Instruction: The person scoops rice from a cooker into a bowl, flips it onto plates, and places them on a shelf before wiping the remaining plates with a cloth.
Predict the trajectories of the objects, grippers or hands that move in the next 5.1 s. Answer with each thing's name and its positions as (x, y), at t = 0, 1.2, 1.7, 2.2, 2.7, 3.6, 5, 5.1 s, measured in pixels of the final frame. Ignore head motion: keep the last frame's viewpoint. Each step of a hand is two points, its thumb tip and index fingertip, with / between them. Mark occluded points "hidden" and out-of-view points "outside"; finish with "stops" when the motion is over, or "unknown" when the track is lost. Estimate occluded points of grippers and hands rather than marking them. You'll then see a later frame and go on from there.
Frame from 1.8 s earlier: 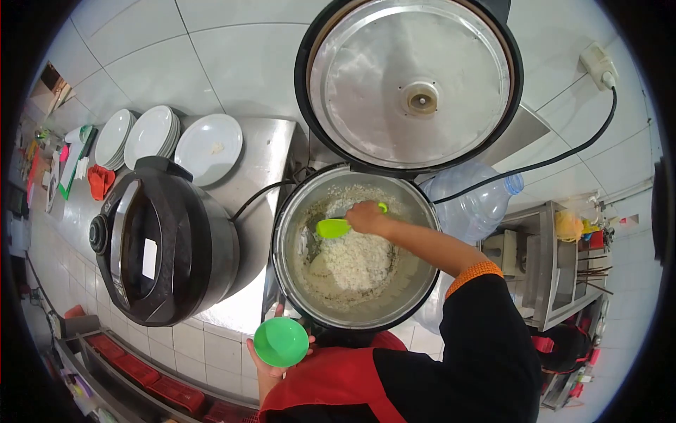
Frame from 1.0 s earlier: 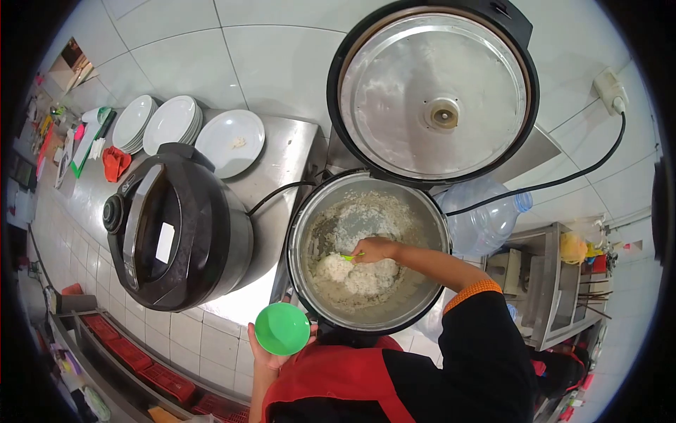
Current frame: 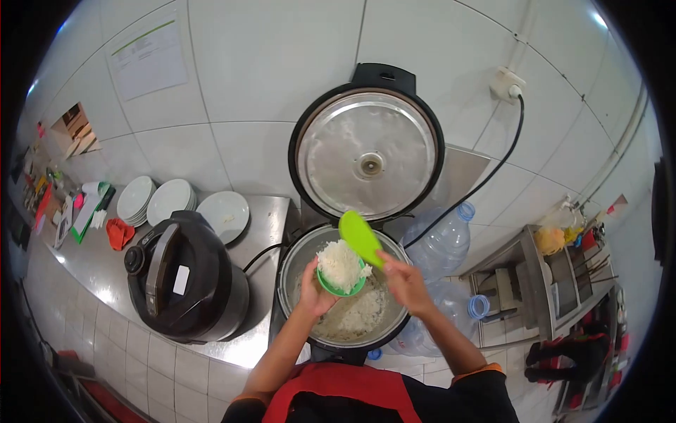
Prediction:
small green bowl: (341, 275) (312, 299) (247, 314) (260, 319) (316, 286) (317, 298) (280, 340) (246, 351)
lime green rice paddle: (365, 243) (343, 250) (342, 286) (332, 299) (354, 233) (340, 298) (356, 255) (302, 275)
left hand: (312, 254)/(341, 249) (291, 273)/(314, 272) (217, 292)/(250, 280) (227, 296)/(264, 288) (291, 266)/(322, 262) (304, 266)/(335, 277) (242, 317)/(279, 312) (202, 333)/(234, 326)
right hand: (383, 267)/(379, 252) (359, 272)/(354, 257) (350, 286)/(347, 280) (341, 299)/(336, 295) (375, 254)/(369, 233) (362, 309)/(354, 296) (362, 281)/(362, 258) (314, 311)/(316, 281)

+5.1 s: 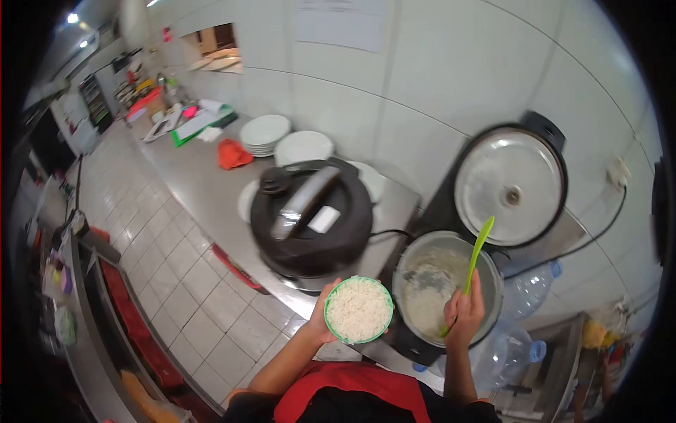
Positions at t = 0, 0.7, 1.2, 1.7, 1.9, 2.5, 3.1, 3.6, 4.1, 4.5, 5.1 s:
small green bowl: (358, 310) (186, 244) (162, 181) (262, 126) (247, 108) (209, 156) stops
lime green rice paddle: (476, 254) (227, 236) (215, 178) (214, 171) stops
white plate: (265, 129) (265, 129) (265, 129) (265, 129) (265, 129) (266, 133) (218, 127) (221, 72) (230, 70) stops
left hand: (335, 276)/(374, 280) (167, 229)/(181, 222) (154, 165)/(165, 161) (255, 120)/(259, 110) (241, 104)/(243, 96) (200, 137)/(202, 134) (168, 145)/(170, 146) (211, 71)/(216, 73) (207, 70)/(209, 70) (201, 73)/(205, 74) (176, 145)/(180, 147)
right hand: (461, 290)/(467, 267) (224, 253)/(234, 238) (220, 187)/(225, 180) (221, 178)/(226, 175) (231, 183)/(236, 183) (268, 143)/(282, 147) (214, 134)/(228, 132) (215, 77)/(225, 75) (223, 75)/(233, 73) (217, 73)/(225, 73) (205, 81)/(211, 84)

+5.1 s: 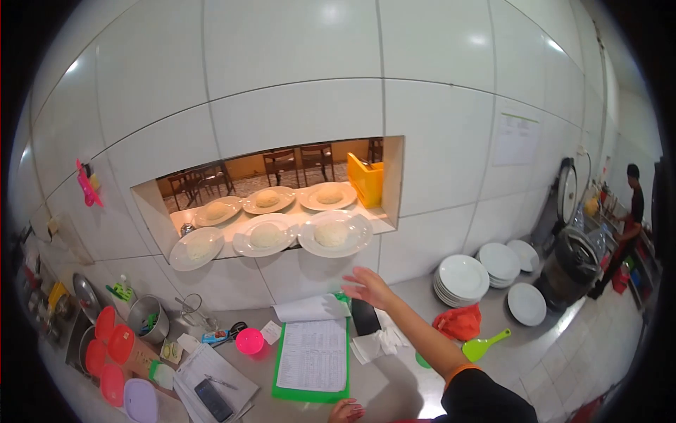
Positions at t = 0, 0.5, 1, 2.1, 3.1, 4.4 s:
small green bowl: (423, 360) (423, 360) (428, 350) (508, 329) stops
lime green rice paddle: (484, 345) (484, 345) (482, 347) (527, 319) (518, 323) (518, 323)
red cloth: (458, 321) (458, 321) (458, 321) (506, 298) (473, 264) (516, 249)
white plate: (464, 277) (464, 277) (464, 277) (464, 277) (457, 278) (444, 345)
left hand: (352, 401)/(353, 398) (390, 405)/(391, 403) (443, 353)/(428, 338) (517, 296)/(510, 289) (445, 284)/(438, 278) (433, 355)/(421, 357)
right hand: (358, 270)/(353, 270) (489, 379)/(489, 372) (495, 351)/(493, 337) (542, 307)/(531, 307) (464, 269)/(464, 262) (517, 235)/(514, 235)

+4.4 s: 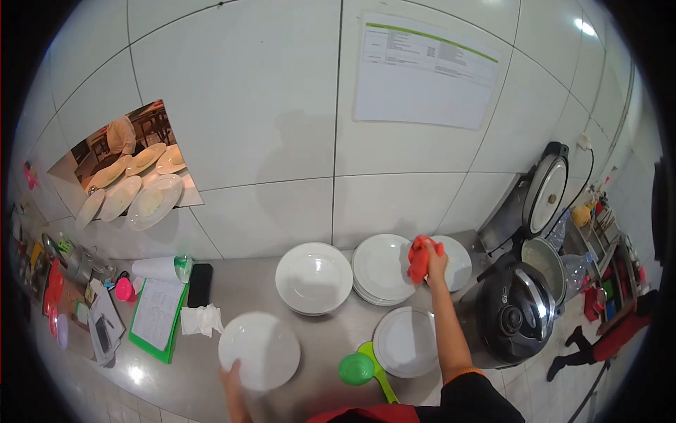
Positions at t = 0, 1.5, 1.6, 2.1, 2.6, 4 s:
red cloth: (421, 258) (315, 297) (308, 303) (306, 288) (331, 288) (359, 274)
white plate: (314, 277) (314, 274) (315, 276) (314, 276) (316, 277) (241, 292)
left hand: (239, 358)/(232, 352) (279, 272)/(276, 264) (280, 271)/(276, 264) (281, 272)/(277, 263) (282, 272)/(275, 267) (264, 283)/(254, 271)
right hand: (425, 240)/(423, 237) (314, 298)/(318, 293) (308, 304)/(311, 298) (308, 291)/(297, 280) (323, 291)/(328, 288) (362, 270)/(363, 259)

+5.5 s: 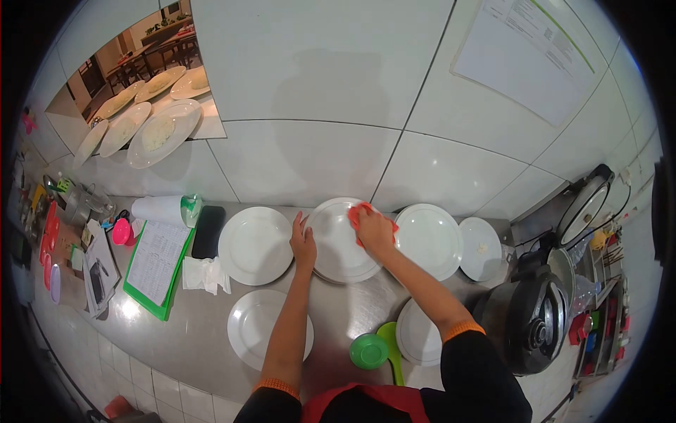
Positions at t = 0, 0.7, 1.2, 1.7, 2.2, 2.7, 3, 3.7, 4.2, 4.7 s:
red cloth: (368, 222) (346, 271) (332, 216) (332, 325) (458, 336) (418, 321) (443, 303) (440, 349) (474, 322) (295, 347)
white plate: (428, 242) (428, 242) (428, 242) (428, 242) (428, 242) (428, 242) (428, 242) (419, 242) (384, 303) (306, 367)
left hand: (307, 226)/(300, 210) (307, 224)/(303, 213) (307, 225)/(304, 214) (307, 226)/(301, 212) (390, 302)/(391, 295) (404, 307)/(398, 303) (401, 307)/(396, 300) (405, 256)/(383, 236) (364, 321)/(350, 304) (252, 396)/(255, 379)
right hand: (358, 221)/(362, 217) (350, 268)/(344, 259) (332, 215)/(332, 208) (326, 303)/(326, 306) (460, 328)/(463, 323) (412, 320)/(415, 308) (444, 295)/(447, 290) (438, 345)/(443, 338) (472, 316)/(470, 305) (281, 358)/(279, 345)

